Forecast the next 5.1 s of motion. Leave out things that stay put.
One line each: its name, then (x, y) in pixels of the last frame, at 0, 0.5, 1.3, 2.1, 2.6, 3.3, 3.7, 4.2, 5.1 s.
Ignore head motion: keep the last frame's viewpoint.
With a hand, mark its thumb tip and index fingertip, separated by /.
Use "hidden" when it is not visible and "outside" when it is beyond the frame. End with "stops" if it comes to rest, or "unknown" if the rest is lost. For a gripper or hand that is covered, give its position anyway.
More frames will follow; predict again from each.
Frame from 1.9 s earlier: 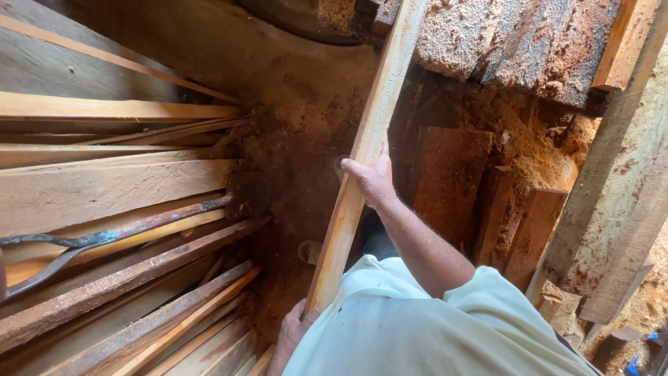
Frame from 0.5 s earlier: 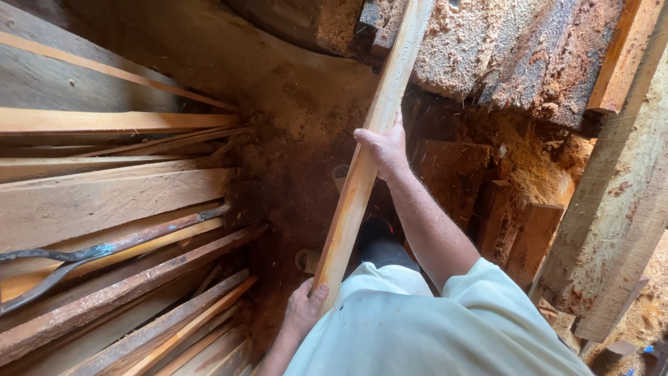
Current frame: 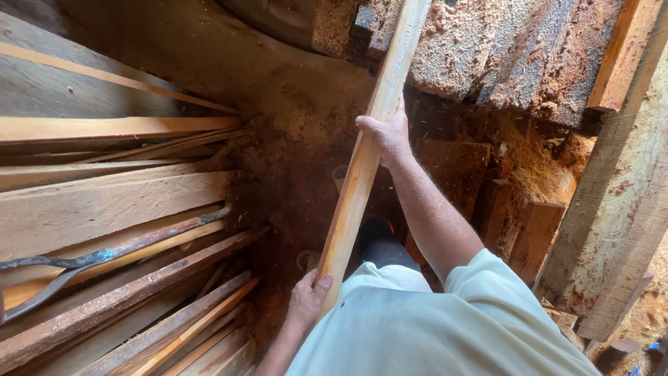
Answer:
long pale wooden plank: (367, 155) (370, 149) (375, 141) (366, 173) (358, 187) (362, 173) (364, 168) (367, 163) (355, 197)
left hand: (332, 276)/(328, 274) (337, 260)/(332, 261) (344, 227)/(342, 239) (328, 250)/(322, 229) (311, 341)/(304, 307) (325, 294)/(317, 267) (331, 279)/(320, 255) (338, 262)/(325, 239) (320, 291)/(310, 257)
right hand: (359, 116)/(392, 87) (366, 96)/(399, 65) (349, 149)/(401, 107) (345, 175)/(392, 135) (340, 192)/(389, 150) (357, 140)/(407, 95) (363, 122)/(413, 77) (368, 101)/(421, 56) (356, 145)/(401, 107)

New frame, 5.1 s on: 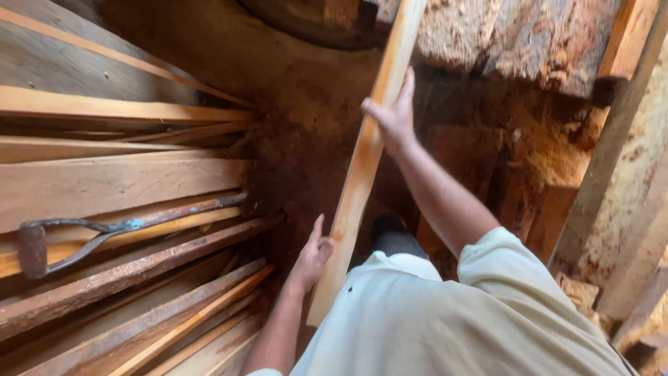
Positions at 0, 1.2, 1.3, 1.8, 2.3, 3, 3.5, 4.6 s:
long pale wooden plank: (365, 157) (370, 143) (370, 141) (367, 153) (358, 193) (360, 190) (348, 224) (363, 180)
left hand: (332, 244)/(323, 220) (329, 269)/(331, 263) (330, 267)/(332, 261) (341, 269)/(331, 251) (339, 292)/(331, 270) (344, 286)/(334, 266) (329, 331)/(316, 299) (344, 284)/(336, 269)
right hand: (366, 105)/(409, 69) (346, 153)/(389, 119) (347, 151)/(390, 117) (348, 162)/(397, 121) (338, 193)/(388, 157) (327, 229)/(377, 187) (314, 273)/(363, 233) (329, 223)/(379, 184)

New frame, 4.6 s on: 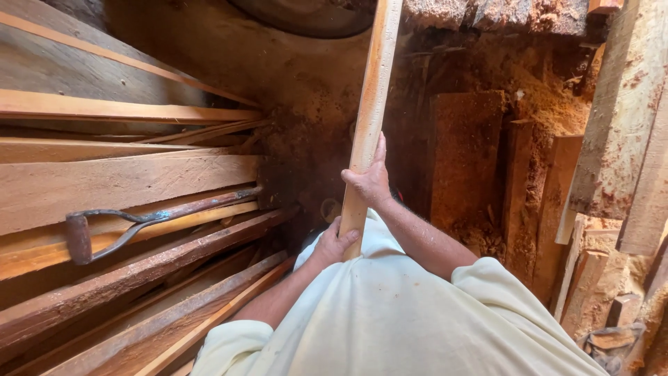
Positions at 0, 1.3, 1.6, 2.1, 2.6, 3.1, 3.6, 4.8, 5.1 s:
long pale wooden plank: (368, 127) (372, 106) (372, 99) (374, 85) (375, 77) (377, 69) (377, 59) (385, 21) (386, 13)
left hand: (362, 230)/(353, 221) (365, 210)/(357, 207) (366, 205)/(359, 202) (367, 198)/(360, 193) (367, 191)/(361, 188) (367, 180)/(362, 179) (368, 168)/(363, 168) (375, 134)/(368, 139) (377, 124)/(370, 130)
right hand: (341, 171)/(384, 129) (340, 184)/(383, 142) (340, 179)/(383, 136) (341, 170)/(384, 127) (340, 164)/(385, 120) (342, 152)/(386, 109) (345, 144)/(389, 101) (351, 111)/(395, 68) (352, 103)/(397, 60)

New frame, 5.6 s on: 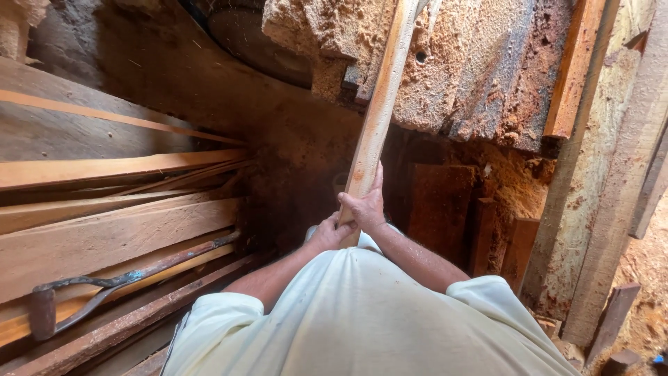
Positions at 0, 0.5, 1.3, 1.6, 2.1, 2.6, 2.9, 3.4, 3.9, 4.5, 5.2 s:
long pale wooden plank: (376, 125) (379, 114) (384, 94) (388, 88) (390, 77) (392, 71) (393, 66) (396, 54) (398, 45) (385, 106) (377, 120)
left hand: (358, 227)/(353, 222) (361, 217)/(355, 215) (367, 197)/(359, 198) (370, 192)/(361, 193) (375, 178)/(365, 181) (378, 167)/(368, 172) (380, 161)/(370, 167) (384, 149)/(372, 159) (382, 144)/(372, 157) (363, 171)/(360, 149) (360, 161)/(358, 140)
right hand: (338, 196)/(381, 160) (339, 187)/(383, 152) (344, 166)/(388, 131) (346, 160)/(391, 125) (349, 149)/(394, 113) (355, 142)/(399, 107) (356, 135)/(400, 100) (361, 124)/(401, 88) (360, 115)/(403, 79) (376, 180)/(390, 139) (382, 170)/(382, 136)

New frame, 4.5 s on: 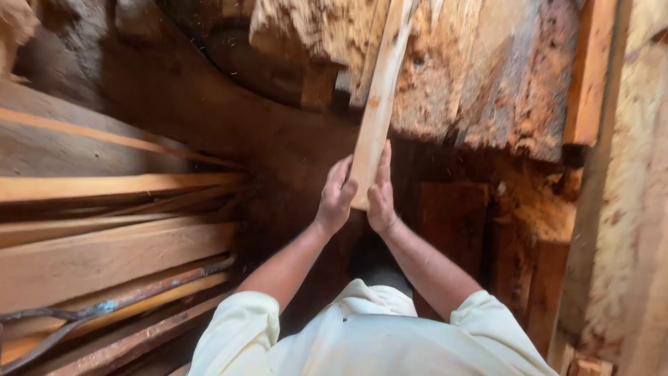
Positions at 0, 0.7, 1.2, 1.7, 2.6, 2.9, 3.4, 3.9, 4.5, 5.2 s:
long pale wooden plank: (380, 104) (372, 122) (374, 116) (375, 105) (379, 87) (382, 80) (382, 74) (384, 61) (389, 49) (392, 36)
left hand: (356, 180)/(354, 157) (354, 171)/(353, 148) (357, 159)/(355, 138) (359, 145)/(358, 124) (362, 120)/(361, 101) (365, 109)/(363, 93) (372, 142)/(370, 105) (371, 119)/(370, 84) (371, 102)/(374, 71) (378, 87)/(378, 60)
right hand: (372, 189)/(387, 143) (379, 178)/(378, 140) (383, 164)/(383, 130) (385, 149)/(384, 118) (390, 124)/(386, 93) (395, 114)/(391, 84) (392, 105)/(390, 77) (408, 88)/(406, 64) (415, 72)/(415, 53) (419, 58)/(417, 37)

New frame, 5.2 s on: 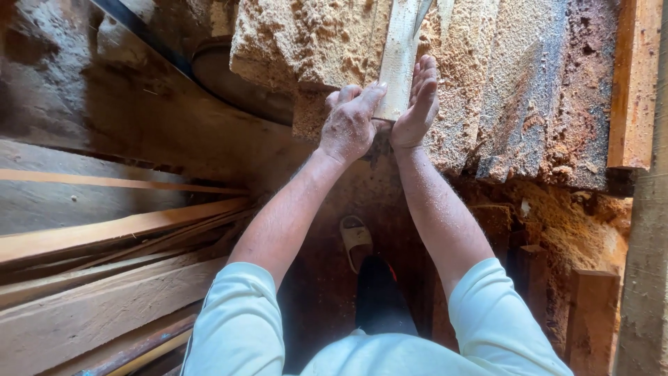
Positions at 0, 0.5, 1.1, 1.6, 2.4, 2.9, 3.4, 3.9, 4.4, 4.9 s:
long pale wooden plank: (399, 59) (403, 52) (404, 50) (405, 42) (404, 30) (405, 17) outside outside outside outside
left hand: (385, 118)/(384, 87) (387, 122)/(381, 86) (388, 103)/(383, 74) (395, 86)/(384, 66) (385, 71)/(387, 62) (385, 55)/(384, 48) (384, 38)/(378, 36) (388, 39)/(376, 38) (363, 40)/(369, 37) (379, 38)/(368, 36)
right hand: (435, 85)/(430, 57) (388, 108)/(403, 85) (392, 95)/(408, 68) (399, 86)/(406, 64) (400, 77)/(404, 62) (463, 1)/outside outside outside outside outside

